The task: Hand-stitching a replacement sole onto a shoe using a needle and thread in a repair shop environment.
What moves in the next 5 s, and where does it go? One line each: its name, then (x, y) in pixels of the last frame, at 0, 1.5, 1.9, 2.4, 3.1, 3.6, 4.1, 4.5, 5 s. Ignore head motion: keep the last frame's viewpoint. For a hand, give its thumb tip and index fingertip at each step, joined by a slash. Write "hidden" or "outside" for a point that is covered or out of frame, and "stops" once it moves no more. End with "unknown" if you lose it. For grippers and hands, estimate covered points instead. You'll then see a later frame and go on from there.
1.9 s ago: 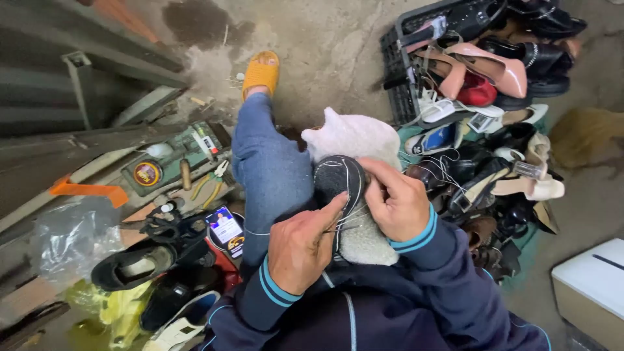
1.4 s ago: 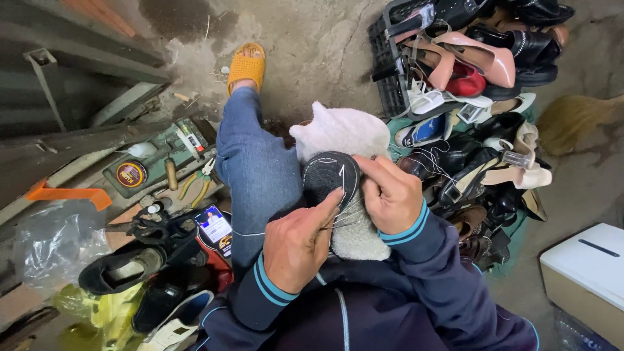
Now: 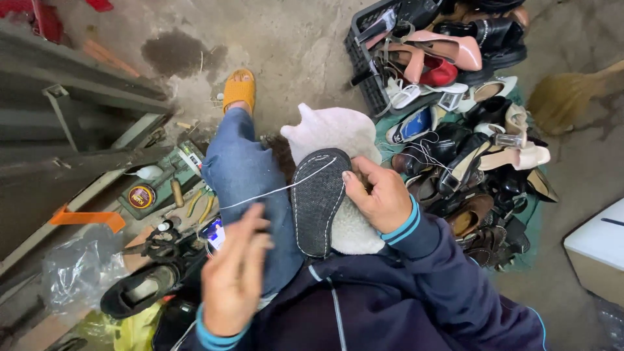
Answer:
black-soled shoe: (319, 200) (307, 173) (309, 179) (306, 182) (304, 187) (304, 187) (311, 184) stops
stitching awl needle: hidden (287, 154) (283, 152) (279, 154) (245, 198) (271, 192) (302, 179) (269, 254) (268, 239)
white thread: (283, 188) (281, 174) (340, 145) (302, 151) (267, 175) (283, 165) (296, 161) (295, 190) (257, 222)
left hand: (261, 242)/(259, 211) (264, 169)/(286, 154) (258, 172)/(281, 154) (272, 162)/(279, 164) (261, 201)/(234, 205) (286, 185)/(284, 188) (300, 168)/(290, 155) (289, 260)/(265, 265) (123, 345)/outside
right hand: (345, 176)/(361, 187) (296, 187)/(310, 172) (377, 166)/(372, 178) (319, 164)/(301, 141) (326, 183)/(316, 185) (307, 182)/(311, 138) (318, 176)/(331, 170) (318, 176)/(332, 173) (313, 176)/(322, 164)

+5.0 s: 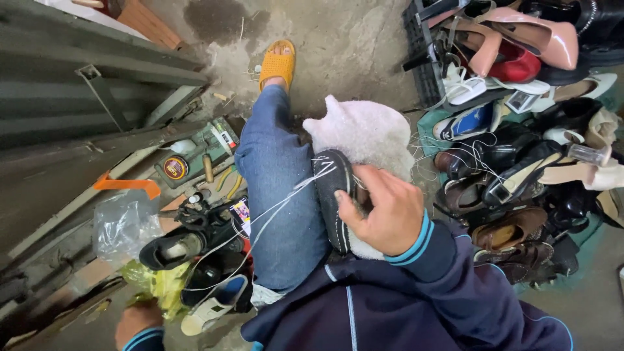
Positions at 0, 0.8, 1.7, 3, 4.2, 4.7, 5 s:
black-soled shoe: (333, 200) (322, 203) (326, 190) (335, 190) (368, 188) (383, 196) (381, 196)
stitching awl needle: (284, 251) (286, 226) (312, 235) hidden (333, 175) (365, 166) (366, 160)
white thread: (283, 203) (314, 177) (323, 167) (305, 170) stops
left hand: (155, 298)/(148, 320) (300, 210)/(296, 180) (313, 218)/(323, 192) (251, 218)/(226, 217) (314, 207)/(321, 176) (339, 198)/(350, 173) (339, 192)/(352, 168)
right hand: (340, 191)/(352, 178) (370, 183)/(370, 171) (329, 215)/(346, 206) (347, 198)/(372, 209) (390, 163)/(388, 157) (390, 180)/(384, 168) (385, 183)/(384, 167)

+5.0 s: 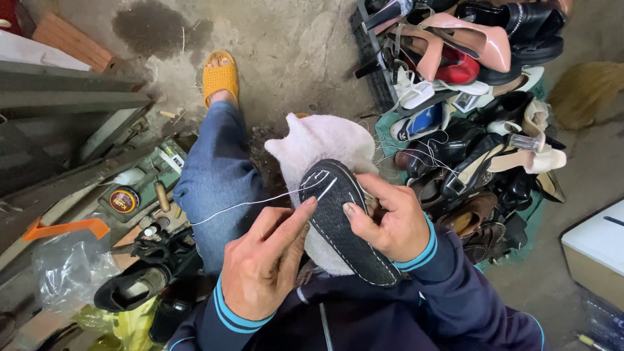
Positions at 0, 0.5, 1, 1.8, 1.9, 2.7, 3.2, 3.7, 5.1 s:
black-soled shoe: (345, 222) (299, 221) (284, 230) (301, 266) (300, 264) (297, 260) (298, 261) (298, 261) (314, 262)
stitching awl needle: (325, 191) (268, 204) (264, 206) (256, 205) (255, 205) (254, 201) (238, 223) (218, 248) (280, 227)
white thread: (263, 201) (265, 193) (291, 201) (286, 186) (280, 188) (283, 190) (252, 202) (257, 204) (286, 196)
left hand: (301, 228)/(311, 202) (235, 235)/(259, 207) (234, 229)/(260, 205) (232, 229)/(252, 210) (231, 231)/(250, 212) (233, 221)/(251, 208) (264, 219)/(225, 238) (235, 239)/(209, 269) (275, 219)/(268, 205)
right hand: (347, 208)/(344, 190) (291, 227)/(298, 198) (275, 235)/(287, 208) (297, 194)/(291, 177) (283, 199)/(280, 191) (293, 205)/(270, 183) (297, 207)/(275, 182) (326, 218)/(313, 210) (311, 245)/(311, 201)

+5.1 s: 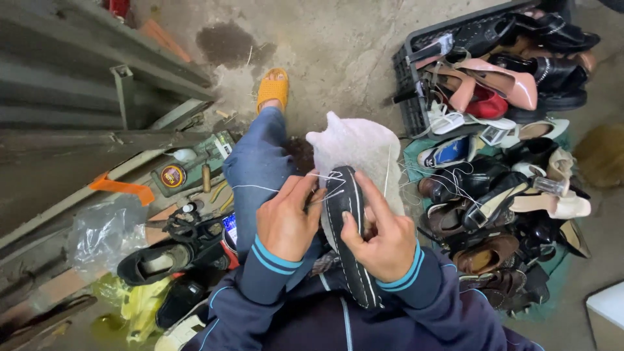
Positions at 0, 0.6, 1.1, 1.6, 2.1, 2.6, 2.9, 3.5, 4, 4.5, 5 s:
black-soled shoe: (348, 234) (341, 231) (336, 233) (334, 230) (335, 230) (335, 230) (335, 230) (335, 230) (335, 230) (341, 227) (374, 227)
stitching awl needle: (324, 198) (186, 265) (116, 267) (182, 245) (287, 209) (295, 209) (301, 208) (311, 207) (309, 203) (332, 196) (356, 189)
white thread: (327, 181) (271, 203) (287, 194) (254, 213) (295, 179) (261, 201) (293, 181) (311, 177) (339, 185) (307, 178) (307, 177)
left hand: (321, 190)/(317, 177) (207, 263)/(203, 273) (121, 275)/(113, 289) (42, 299)/(65, 307) (281, 195)/(280, 186) (145, 261)/(155, 261) (263, 219)/(264, 184) (297, 194)/(302, 190) (307, 190)/(309, 195) (288, 207)/(294, 197) (329, 214)/(345, 193)
right hand: (349, 215)/(358, 173) (328, 207)/(334, 170) (445, 163)/(435, 170) (308, 229)/(325, 165) (379, 175)/(385, 163) (331, 173)/(328, 149) (348, 172)/(349, 168) (354, 168)/(353, 167) (372, 187)/(374, 210) (334, 211)/(343, 177) (372, 212)/(370, 191)

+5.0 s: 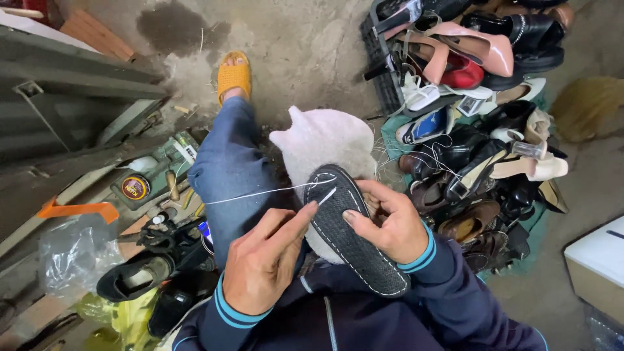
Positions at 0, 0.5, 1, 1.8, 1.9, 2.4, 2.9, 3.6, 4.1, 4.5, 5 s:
black-soled shoe: (351, 230) (351, 226) (329, 217) (312, 248) (311, 249) (310, 249) (310, 247) (313, 243) (316, 241) stops
stitching awl needle: (325, 198) (331, 189) (313, 193) (274, 193) (272, 195) (276, 196) (242, 230) (270, 209) (264, 259) (86, 287) (92, 280)
white thread: (268, 191) (268, 191) (268, 191) (303, 182) (292, 187) (294, 192) (261, 199) (269, 194) (279, 212) (217, 220) (254, 207)
left hand: (298, 230)/(312, 205) (297, 224)/(318, 193) (284, 223)/(312, 194) (268, 204)/(267, 196) (270, 208)/(268, 199) (275, 209)/(272, 196) (260, 238)/(223, 251) (266, 213)/(265, 228) (283, 259)/(275, 265) (96, 285)/(92, 292) (109, 266)/(84, 254)
right hand: (347, 215)/(343, 192) (346, 212)/(347, 184) (321, 221)/(333, 196) (316, 183)/(316, 163) (308, 192)/(309, 192) (303, 200)/(294, 181) (324, 225)/(308, 218) (301, 234)/(304, 193) (309, 227)/(315, 191) (304, 234)/(310, 198) (312, 225)/(319, 196)

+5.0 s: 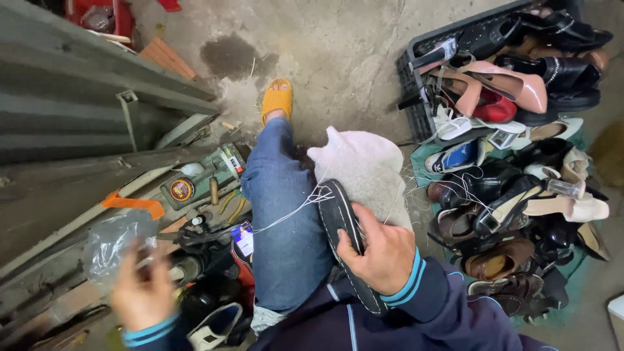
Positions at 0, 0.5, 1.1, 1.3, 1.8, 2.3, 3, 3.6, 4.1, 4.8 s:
black-soled shoe: (348, 244) (350, 247) (348, 248) (348, 248) (355, 242) (397, 224) (390, 221) (386, 223) (377, 224) (361, 234)
stitching awl needle: (144, 261) (256, 249) (319, 238) (323, 235) (297, 206) (363, 204) (375, 201) (376, 195) (361, 206) (349, 208)
white thread: (288, 214) (305, 212) (359, 205) (361, 208) (318, 200) (326, 186) (326, 186) (326, 186) (326, 186) (328, 193)
left hand: (160, 251)/(141, 237) (274, 247)/(277, 234) (317, 230)/(308, 193) (311, 226)/(319, 211) (296, 237)/(301, 214) (338, 239)/(349, 214) (345, 229)/(361, 208) (347, 222)/(362, 202) (328, 231)/(353, 207) (328, 217)/(342, 203)
right hand: (344, 231)/(352, 206) (344, 234)/(354, 208) (436, 198)/(424, 226) (408, 211)/(411, 236) (349, 238)/(351, 220) (401, 227)/(397, 216) (393, 226)/(393, 220) (389, 227)/(386, 215) (377, 242)/(379, 208) (354, 254)/(364, 213)

